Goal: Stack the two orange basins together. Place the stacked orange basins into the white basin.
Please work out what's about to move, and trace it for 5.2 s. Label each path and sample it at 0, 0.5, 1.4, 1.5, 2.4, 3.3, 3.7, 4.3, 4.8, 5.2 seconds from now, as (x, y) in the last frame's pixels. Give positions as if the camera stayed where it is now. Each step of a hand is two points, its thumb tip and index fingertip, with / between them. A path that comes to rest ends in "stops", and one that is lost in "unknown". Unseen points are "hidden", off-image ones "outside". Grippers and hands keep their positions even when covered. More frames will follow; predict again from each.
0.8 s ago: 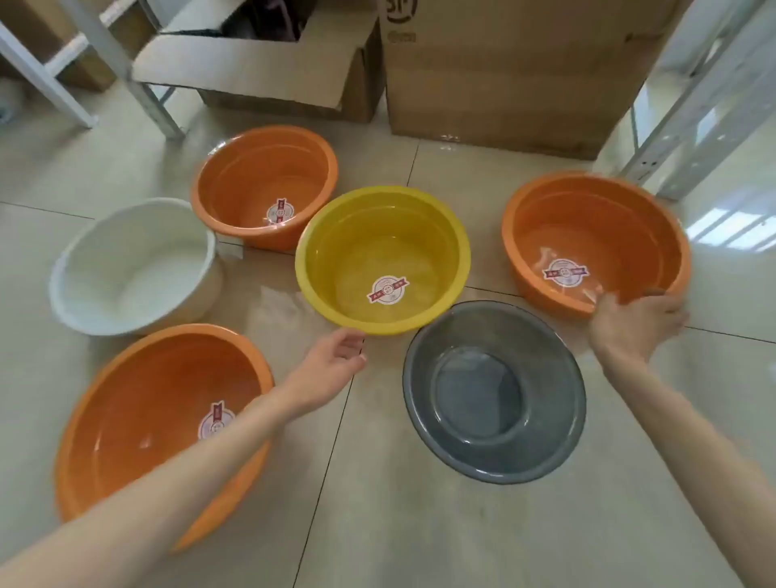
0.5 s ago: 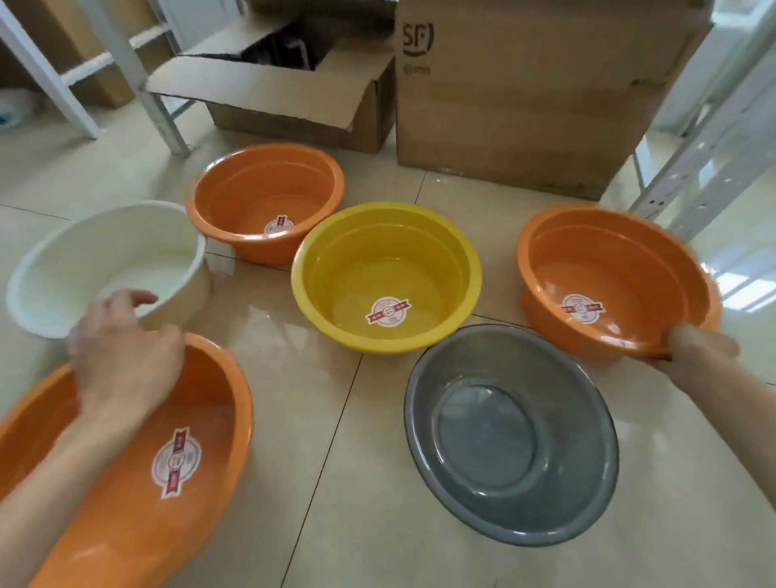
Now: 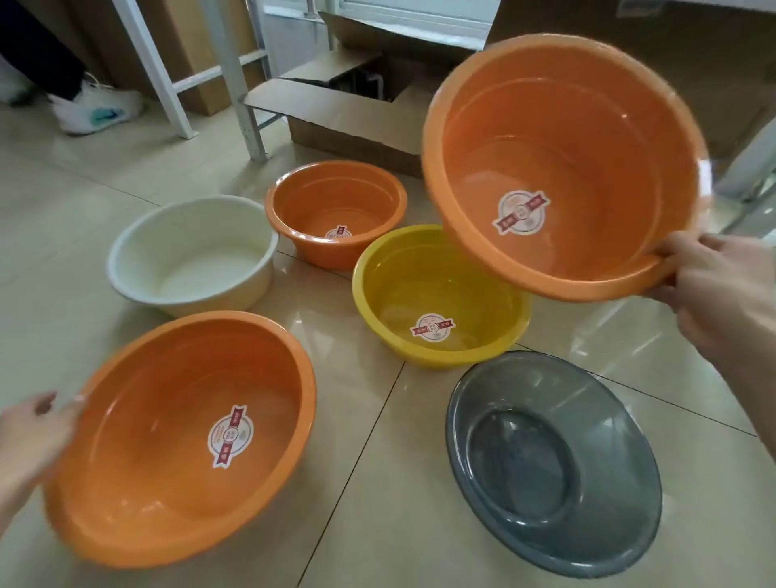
orange plastic basin: (566, 167) (245, 389) (238, 288) (261, 202) (339, 174) (331, 251) (308, 301) (302, 385) (243, 383) (141, 178)
orange plastic basin: (182, 436) (232, 545) hidden hidden hidden hidden hidden hidden hidden hidden
orange plastic basin: (336, 211) (336, 211) (336, 211) (336, 211) (336, 211) (325, 313) (300, 376) hidden hidden hidden
right hand: (653, 249)/(647, 252) (371, 324)/(370, 340) (366, 225)/(351, 233) (373, 177)/(379, 151) (396, 188)/(395, 172) (377, 271)/(386, 273) (357, 337)/(366, 337) (377, 403)/(402, 352) (358, 406)/(391, 322) (245, 212)/(256, 196)

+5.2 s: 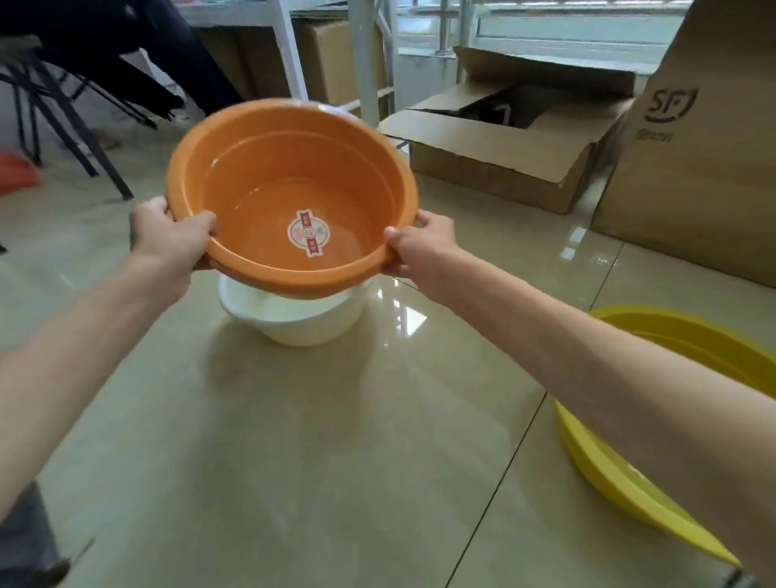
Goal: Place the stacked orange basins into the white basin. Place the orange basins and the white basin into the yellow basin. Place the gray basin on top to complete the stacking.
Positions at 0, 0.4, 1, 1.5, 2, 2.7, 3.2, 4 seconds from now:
orange plastic basin: (292, 196) (287, 282) (360, 353) (696, 278) (753, 427) (672, 410) (515, 405) (522, 518)
white plastic basin: (295, 315) (295, 315) (366, 458) (652, 450) (716, 545) hidden hidden hidden
yellow plastic basin: (667, 430) (667, 430) (667, 430) (667, 430) (667, 430) (687, 558) (529, 555) (561, 569)
translucent gray basin: (729, 524) (729, 524) (729, 524) (729, 524) (729, 524) (729, 524) outside (556, 407)
left hand: (212, 227)/(205, 213) (220, 308)/(217, 306) (279, 387)/(284, 382) (522, 285)/(522, 273) (622, 393)/(606, 389) (559, 408)/(531, 374) (416, 390)/(420, 367) (383, 330)/(444, 377)
right hand: (387, 235)/(397, 220) (353, 280)/(367, 278) (448, 373)/(447, 363) outside outside outside outside (638, 340)/(634, 348)

